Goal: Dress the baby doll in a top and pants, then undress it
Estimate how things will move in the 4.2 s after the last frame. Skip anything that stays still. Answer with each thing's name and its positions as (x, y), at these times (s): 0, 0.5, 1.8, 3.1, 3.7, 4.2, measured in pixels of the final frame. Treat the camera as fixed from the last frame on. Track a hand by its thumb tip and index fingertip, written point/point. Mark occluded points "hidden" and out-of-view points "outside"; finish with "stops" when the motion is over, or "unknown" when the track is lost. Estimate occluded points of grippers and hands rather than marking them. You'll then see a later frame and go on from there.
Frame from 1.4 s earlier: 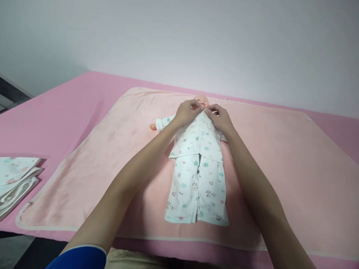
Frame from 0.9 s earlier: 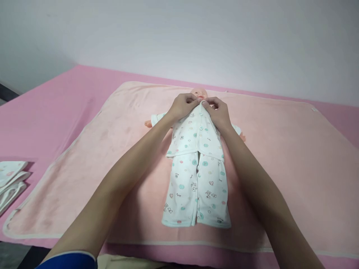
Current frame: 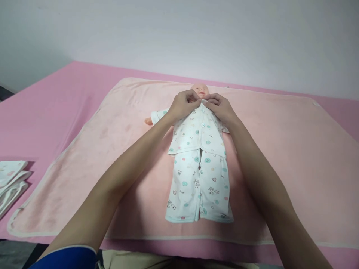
left hand: (201, 102)/(198, 103) (201, 102)/(198, 103) (200, 103)/(200, 103) (179, 133)/(184, 124) (184, 155)/(178, 149) (181, 155)/(171, 148)
right hand: (200, 102)/(204, 100) (200, 103)/(202, 99) (201, 103)/(207, 98) (222, 135)/(222, 131) (217, 161)/(225, 159) (227, 156)/(239, 163)

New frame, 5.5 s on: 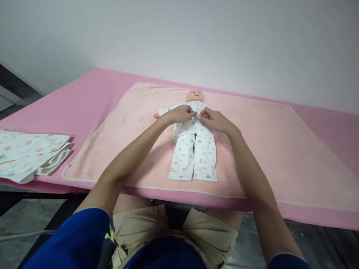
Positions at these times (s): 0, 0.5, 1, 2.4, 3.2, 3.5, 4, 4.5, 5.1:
left hand: (196, 116)/(190, 119) (195, 120)/(191, 122) (195, 120)/(192, 121) (194, 110)/(190, 112) (196, 109)/(195, 112) (195, 105)/(195, 106) (195, 103)/(193, 103) (195, 103)/(193, 103) (196, 102)/(191, 105)
right hand: (199, 119)/(201, 120) (194, 121)/(200, 122) (194, 121)/(200, 122) (197, 109)/(200, 111) (198, 112)/(197, 111) (202, 102)/(201, 107) (197, 103)/(199, 105) stops

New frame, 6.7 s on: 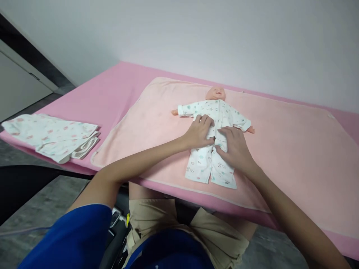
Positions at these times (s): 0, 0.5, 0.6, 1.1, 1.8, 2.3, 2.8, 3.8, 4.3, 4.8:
white patterned baby top: (216, 118) (197, 118) (185, 119) (187, 120) (184, 132) stops
white patterned baby pants: (211, 161) (211, 161) (211, 161) (211, 161) (217, 144) (221, 161) (217, 181) (215, 202) (217, 214) (219, 245)
left hand: (213, 140)/(212, 128) (182, 111)/(179, 114) (167, 115)/(165, 118) (195, 105)/(191, 106) (207, 111)/(203, 110) (211, 128)/(204, 120) (212, 150)/(202, 132) (204, 178)/(198, 153) (201, 184)/(201, 171) (202, 196)/(196, 180)
right hand: (217, 144)/(218, 132) (255, 128)/(258, 135) (264, 140)/(267, 150) (231, 119)/(231, 116) (223, 115)/(230, 115) (218, 122)/(229, 125) (219, 153)/(229, 141) (219, 185)/(228, 168) (218, 184)/(229, 185) (233, 187)/(239, 189)

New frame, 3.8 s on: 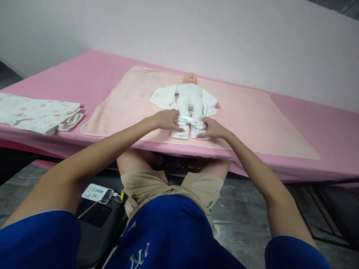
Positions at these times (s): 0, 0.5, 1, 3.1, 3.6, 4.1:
white patterned baby pants: (190, 126) (192, 133) (193, 134) (216, 76) (213, 85) (205, 100)
left hand: (184, 132)/(179, 119) (183, 138)/(182, 131) (183, 138)/(178, 131) (201, 19)/(191, 18) (219, 17)/(184, 28) (265, 19)/(231, 46)
right hand: (196, 137)/(202, 126) (195, 136)/(203, 136) (203, 129)/(209, 135) outside/(286, 9) (257, 47)/(264, 54) (235, 52)/(242, 37)

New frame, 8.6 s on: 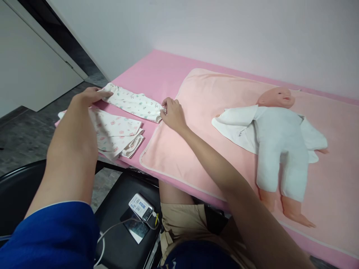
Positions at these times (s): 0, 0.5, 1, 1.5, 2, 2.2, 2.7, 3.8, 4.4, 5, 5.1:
baby doll: (280, 134) (280, 134) (280, 134) (276, 134) (275, 133) (276, 133) (299, 137) (299, 139) (270, 127) (273, 130) (274, 129)
white patterned baby top: (241, 129) (241, 129) (241, 129) (243, 133) (241, 132) (242, 131) (258, 132) (240, 126) (237, 125) (296, 147) (293, 147)
white patterned baby pants: (134, 103) (125, 102) (114, 98) (124, 101) stops
right hand: (164, 110)/(162, 106) (159, 115)/(152, 113) (160, 121)/(151, 114) (256, 114)/(257, 105) (246, 118)/(248, 107) (249, 118)/(253, 108) (289, 112)/(289, 98) (296, 132)/(292, 123) (295, 133)/(293, 127) (296, 134)/(301, 129) (297, 133)/(303, 130)

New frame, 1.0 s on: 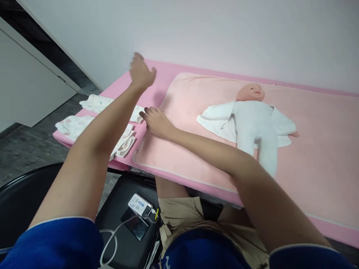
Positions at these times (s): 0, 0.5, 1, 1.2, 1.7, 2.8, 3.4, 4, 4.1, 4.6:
baby doll: (255, 124) (253, 123) (251, 123) (252, 123) (270, 124) (267, 125) (250, 118) (250, 121) (250, 119) (253, 119)
white patterned baby top: (221, 122) (225, 125) (223, 125) (224, 124) (237, 123) (221, 120) (220, 119) (271, 134) (269, 134) (265, 132)
white patterned baby pants: (107, 106) (115, 107) stops
left hand: (158, 69)/(142, 58) (232, 111)/(227, 104) (226, 108)/(225, 106) (221, 106)/(221, 103) (227, 101)/(222, 103) (288, 114)/(280, 111) (272, 116)/(273, 111) (269, 115)/(274, 101) (273, 114)/(277, 99) (272, 110)/(271, 96)
right hand: (150, 123)/(141, 116) (236, 108)/(237, 100) (228, 113)/(229, 102) (230, 112)/(233, 102) (262, 103)/(261, 91) (272, 120)/(268, 113) (272, 121)/(270, 116) (272, 122)/(276, 117) (272, 121)/(278, 118) (272, 125)/(279, 121)

